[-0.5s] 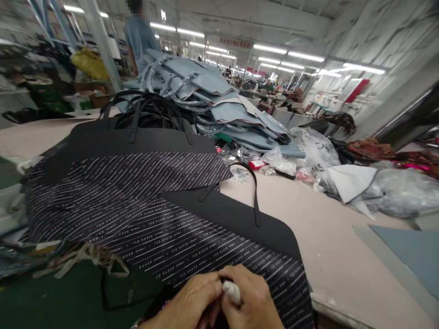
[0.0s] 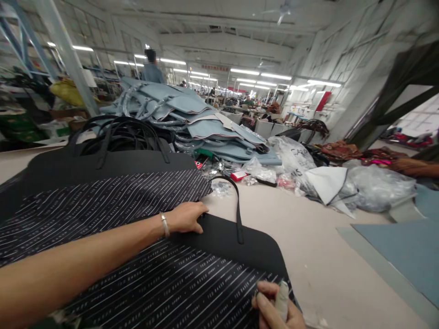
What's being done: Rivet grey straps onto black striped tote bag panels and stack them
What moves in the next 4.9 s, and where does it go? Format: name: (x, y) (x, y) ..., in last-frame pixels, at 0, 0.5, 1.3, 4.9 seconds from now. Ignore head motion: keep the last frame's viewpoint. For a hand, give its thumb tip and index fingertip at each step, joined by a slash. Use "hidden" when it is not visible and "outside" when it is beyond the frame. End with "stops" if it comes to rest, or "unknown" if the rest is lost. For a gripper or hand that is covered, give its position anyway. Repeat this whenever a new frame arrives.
white-handled metal-tipped tool: (244, 313) (274, 295) (265, 289) (228, 189)
black striped tote bag panel: (192, 279) (196, 275) (233, 289) (208, 268)
small black fastener pieces: hidden (209, 213) (233, 230) hidden
left hand: (200, 233)/(209, 215) (210, 226)/(210, 218) (231, 246)/(236, 243) (233, 272)/(244, 265)

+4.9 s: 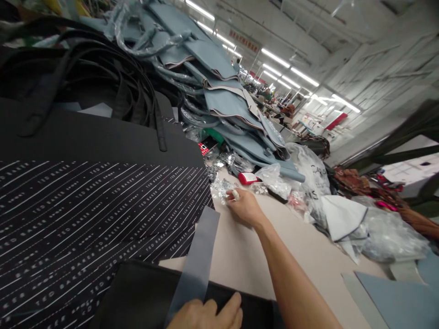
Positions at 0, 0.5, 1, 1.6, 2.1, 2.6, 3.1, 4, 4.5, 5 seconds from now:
white-handled metal-tipped tool: (235, 195) (230, 192) (231, 191) (265, 283) (259, 280) (256, 284) (317, 327) (282, 307) (285, 312) (288, 312)
black striped tote bag panel: (185, 300) hidden hidden outside outside outside outside outside outside outside
right hand: (231, 202)/(227, 196) (229, 199)/(224, 196) (231, 202)/(225, 195) (253, 302)/(247, 283) (252, 303)/(244, 289) (253, 302)/(244, 296) (325, 285)/(318, 287) (301, 274)/(295, 292) (302, 281)/(295, 298) (262, 286)/(252, 305)

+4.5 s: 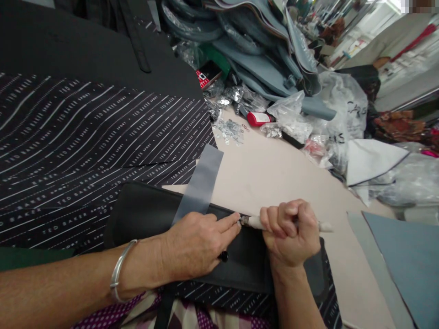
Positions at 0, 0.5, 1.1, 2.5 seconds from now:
white-handled metal-tipped tool: (278, 224) (281, 221) (246, 230) outside
black striped tote bag panel: (216, 249) (218, 251) (215, 253) (223, 268)
small silver washer: (240, 219) (238, 219) hidden (249, 236)
small black fastener pieces: (224, 256) (224, 253) hidden (223, 236)
left hand: (215, 246)/(238, 228) (220, 245)/(234, 231) (223, 247)/(230, 236) (225, 233)/(225, 231)
right hand: (302, 202)/(292, 214) (256, 201)/(244, 217) (222, 204)/(216, 221) outside

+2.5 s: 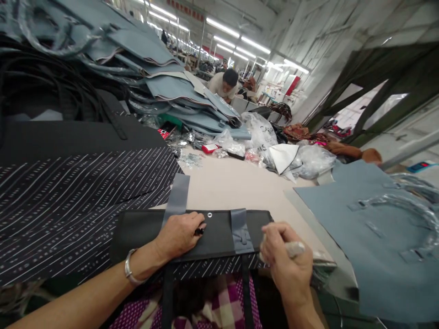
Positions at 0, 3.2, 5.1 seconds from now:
white-handled metal-tipped tool: (287, 250) hidden (277, 265)
black striped tote bag panel: (199, 238) hidden (312, 200)
black striped tote bag panel: (79, 169) (79, 169) (178, 242)
small silver washer: (210, 215) hidden (316, 209)
small black fastener pieces: (200, 229) hidden (149, 185)

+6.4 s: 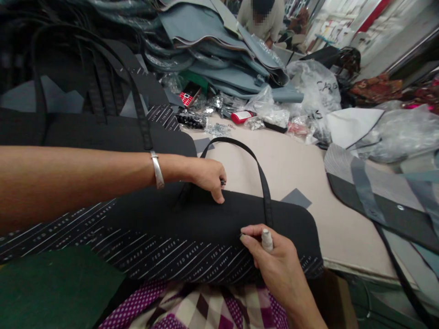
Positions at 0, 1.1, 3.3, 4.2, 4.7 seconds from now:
white-handled metal-tipped tool: (267, 240) (241, 236) (295, 274) (238, 144) (242, 161)
black striped tote bag panel: (209, 233) (217, 234) (227, 223) (209, 219) (210, 222)
left hand: (221, 201)/(217, 193) (219, 207)/(223, 214) unknown
right hand: (243, 234)/(241, 236) (227, 231)/(221, 235) (301, 274)/(278, 250) (229, 150)/(228, 150) (219, 145)/(221, 148)

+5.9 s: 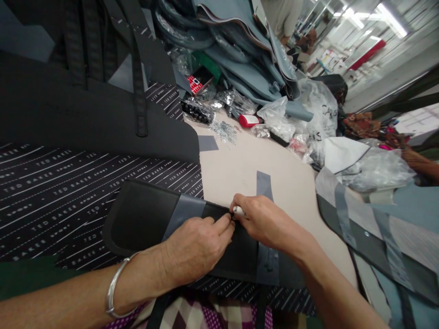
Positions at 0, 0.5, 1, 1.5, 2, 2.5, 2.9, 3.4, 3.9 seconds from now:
white-handled metal-tipped tool: (239, 211) (242, 205) (237, 212) (255, 207) (270, 220) (260, 218) (269, 222) (270, 228) (244, 202)
left hand: (224, 240)/(234, 225) (228, 238)/(235, 223) (227, 240)/(235, 223) (226, 239)/(236, 223) (226, 239)/(236, 224) (226, 240)/(235, 224) (224, 240)/(232, 230) (224, 241)/(232, 228) (221, 239)/(227, 234)
right hand: (242, 213)/(236, 215) (241, 212)/(241, 216) (243, 213)/(239, 218) (245, 208)/(244, 216) (314, 195)/(299, 202) (305, 197)/(291, 204) (306, 201)/(289, 209) (253, 208)/(241, 223) (221, 184)/(214, 202)

